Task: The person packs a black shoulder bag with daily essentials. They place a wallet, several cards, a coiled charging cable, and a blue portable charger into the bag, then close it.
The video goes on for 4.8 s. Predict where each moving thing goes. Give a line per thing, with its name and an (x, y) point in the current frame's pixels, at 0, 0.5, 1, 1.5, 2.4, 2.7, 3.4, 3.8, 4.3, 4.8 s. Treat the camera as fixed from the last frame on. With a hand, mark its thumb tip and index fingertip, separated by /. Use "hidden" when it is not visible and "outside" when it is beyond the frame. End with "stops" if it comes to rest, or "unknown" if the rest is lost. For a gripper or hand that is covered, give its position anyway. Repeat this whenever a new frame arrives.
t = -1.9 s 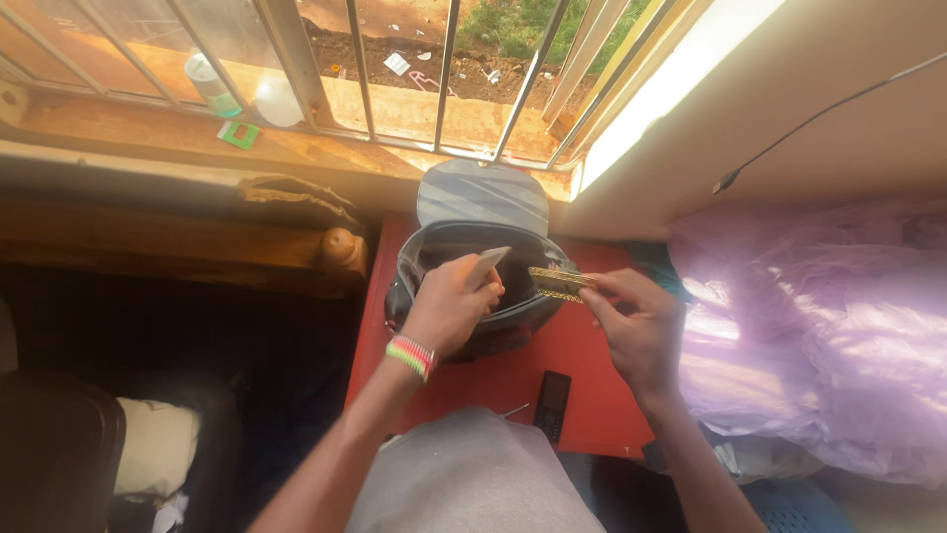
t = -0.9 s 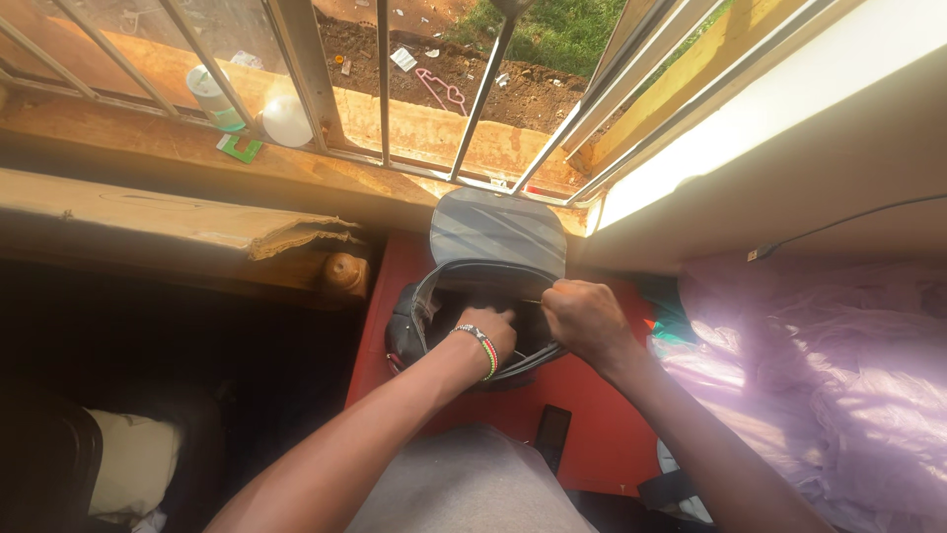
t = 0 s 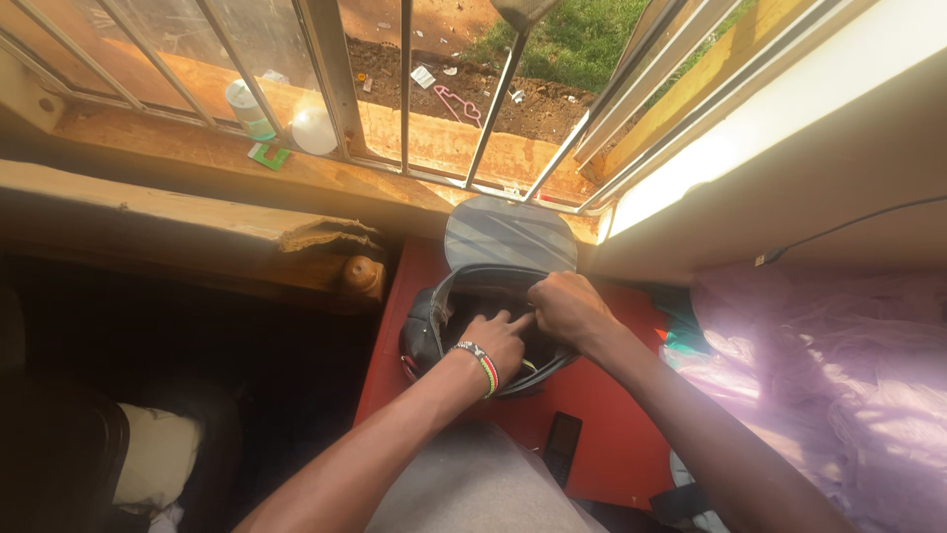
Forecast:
dark patterned card: hidden hidden hidden hidden (563, 285) (547, 311) hidden hidden hidden hidden
colourful green printed card: hidden hidden hidden hidden (498, 302) (487, 293) (490, 294) (493, 295) (520, 316) (536, 308)
left hand: (509, 363)/(507, 364) (507, 361)/(513, 353) (504, 363)/(509, 358) (503, 339)/(513, 333) (508, 311)/(515, 307) (497, 302)/(499, 289) (498, 305)/(503, 292) (495, 311)/(503, 298) (507, 340)/(529, 315) (508, 294)/(524, 312)
right hand: (542, 310)/(538, 312) (544, 309)/(544, 313) (542, 321)/(537, 322) (541, 301)/(536, 297) (590, 284)/(597, 282) (565, 310)/(569, 312) (539, 324)/(545, 335) (531, 332)/(537, 338) (539, 311)/(537, 303) (558, 313)/(554, 306)

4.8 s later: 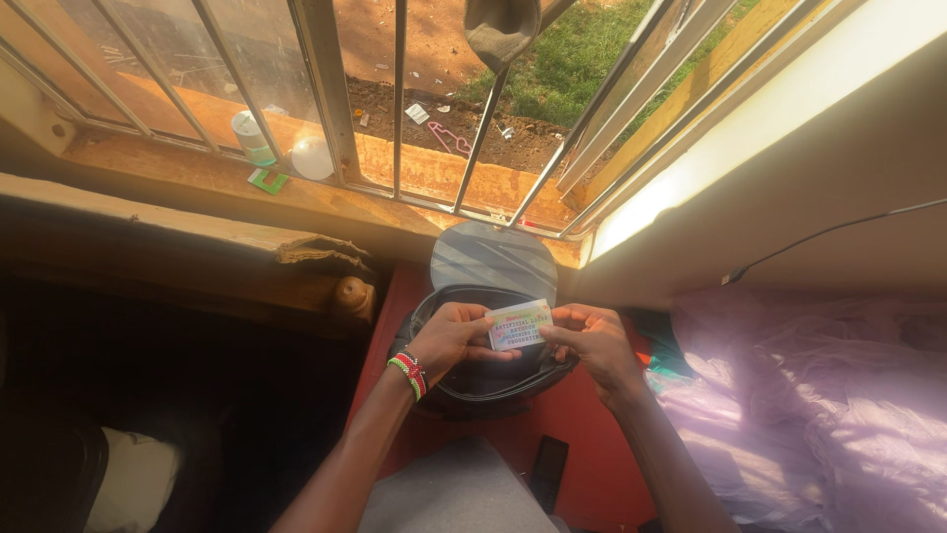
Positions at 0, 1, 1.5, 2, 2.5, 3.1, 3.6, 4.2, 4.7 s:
colourful green printed card: (521, 326) (521, 327) (527, 325) (539, 342) (528, 339) (564, 328) (520, 333) stops
white business card: hidden hidden (501, 333) (515, 321) (507, 320) (513, 331) (517, 336) (525, 329) hidden
left hand: (493, 312)/(509, 329) (493, 315)/(509, 329) (491, 314)/(506, 330) (491, 318)/(506, 330) (500, 330)/(507, 335) (493, 316)/(506, 337) (495, 315)/(511, 335) (481, 342)/(492, 323) (501, 374)/(509, 370)
right hand: (542, 331)/(538, 324) (550, 332)/(550, 324) (557, 331)/(554, 323) (567, 332)/(557, 324) (555, 336)/(552, 313) (590, 324)/(597, 296) (548, 335)/(549, 309) (550, 321)/(550, 311) (536, 330)/(538, 331)

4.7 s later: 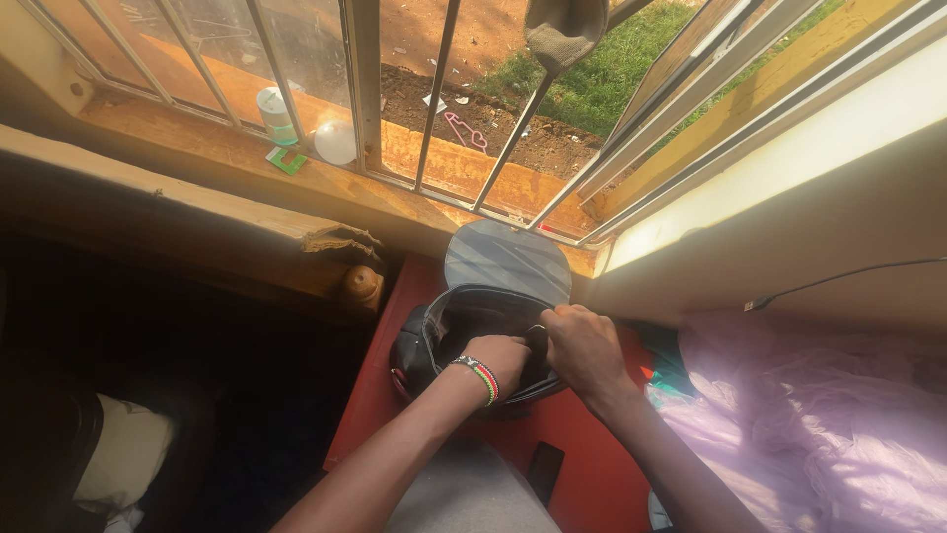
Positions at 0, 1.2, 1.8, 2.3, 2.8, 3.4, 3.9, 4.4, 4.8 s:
left hand: (510, 370)/(518, 367) (506, 371)/(510, 369) (504, 372)/(508, 368) (507, 367)/(509, 352) (498, 362)/(508, 345) (498, 353)/(505, 328) (502, 344)/(504, 322) (502, 345)/(499, 327) (482, 358)/(481, 358)
right hand: (552, 330)/(554, 331) (554, 331)/(545, 328) (547, 328)/(534, 324) (557, 323)/(551, 321) (558, 328)/(553, 325) (525, 321)/(526, 322) (524, 315)/(525, 315) (514, 319)/(515, 320) (483, 356)/(485, 352)

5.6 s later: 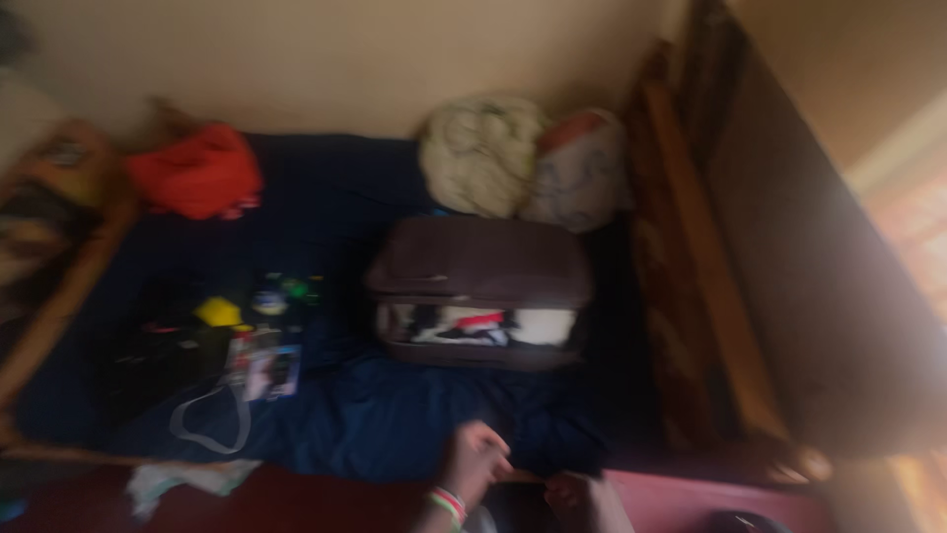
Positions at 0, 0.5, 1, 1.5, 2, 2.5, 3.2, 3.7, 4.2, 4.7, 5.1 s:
white charging cable: (212, 422) (212, 422) (212, 422) (212, 422) (212, 422) (212, 422) (213, 369) (172, 323) (74, 322) (78, 274) (89, 279)
left hand: (501, 444)/(503, 447) outside/(412, 532) outside (154, 489)/(168, 487) (140, 407)/(147, 407) (181, 374)/(185, 384) (170, 372)/(177, 373) (98, 353)/(107, 349) (27, 321)/(45, 317) (6, 263)/(39, 247) (16, 257)/(57, 247)
right hand: (555, 484)/(551, 474) outside/(433, 519) outside (156, 462)/(154, 457) (207, 366)/(213, 367) (260, 346)/(263, 347) (190, 353)/(202, 336) (44, 279)/(86, 238) (33, 271)/(37, 251) (39, 281)/(41, 261) (34, 294)/(39, 275)

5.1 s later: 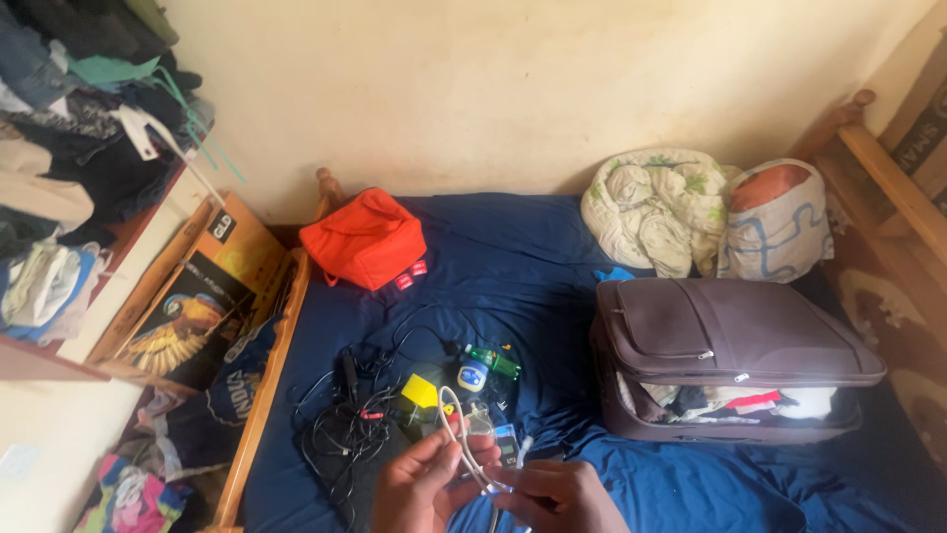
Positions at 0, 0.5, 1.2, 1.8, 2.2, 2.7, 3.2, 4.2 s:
white charging cable: (463, 444) (465, 460) (531, 479) (544, 483) (537, 453) (454, 417) (459, 438) (521, 423)
left hand: (453, 447)/(465, 420) (458, 451)/(467, 421) (515, 489)/(536, 468) (531, 509)/(540, 524) (527, 476)/(550, 469) (455, 423)/(459, 410) (439, 419)/(461, 400) (509, 445)/(526, 463)
right hand: (507, 504)/(497, 474) outside/(502, 508) (542, 490)/(541, 458) (548, 488)/(542, 465) (551, 447)/(541, 405) (504, 500)/(496, 483) (509, 520)/(502, 497) (516, 447)/(518, 422)

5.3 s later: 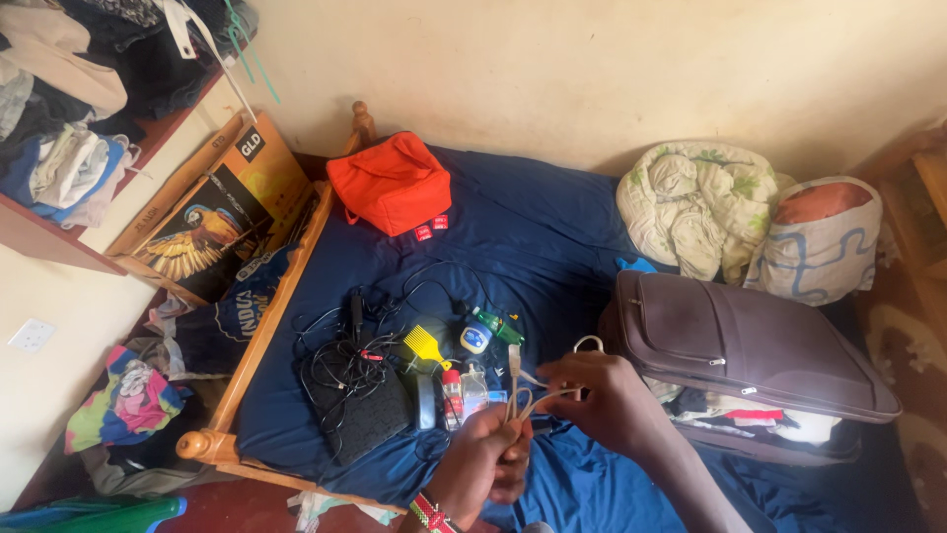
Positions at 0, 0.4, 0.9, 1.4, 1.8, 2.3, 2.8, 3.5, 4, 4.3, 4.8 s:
white charging cable: (527, 400) (529, 411) (528, 415) (528, 421) (526, 410) (521, 406) (487, 395) (479, 386) (460, 376) (460, 378) (433, 396)
left hand: (517, 427)/(523, 437) (525, 415)/(515, 446) (554, 465)/(526, 455) (543, 486)/(534, 462) (541, 431)/(520, 428) (502, 402)/(516, 441) (470, 388)/(491, 419) (470, 381)/(499, 397) (457, 382)/(486, 385) (463, 380)/(487, 393) (401, 349)/(415, 379)
right hand: (543, 408)/(539, 363) (541, 406)/(535, 393) (539, 423)/(528, 402) (522, 428)/(516, 417) (526, 411)/(524, 402) (535, 389)/(534, 376) (517, 406)/(506, 392) (508, 404)/(487, 387) (482, 445)/(476, 389) (487, 459)/(471, 411) (480, 486)/(474, 454)

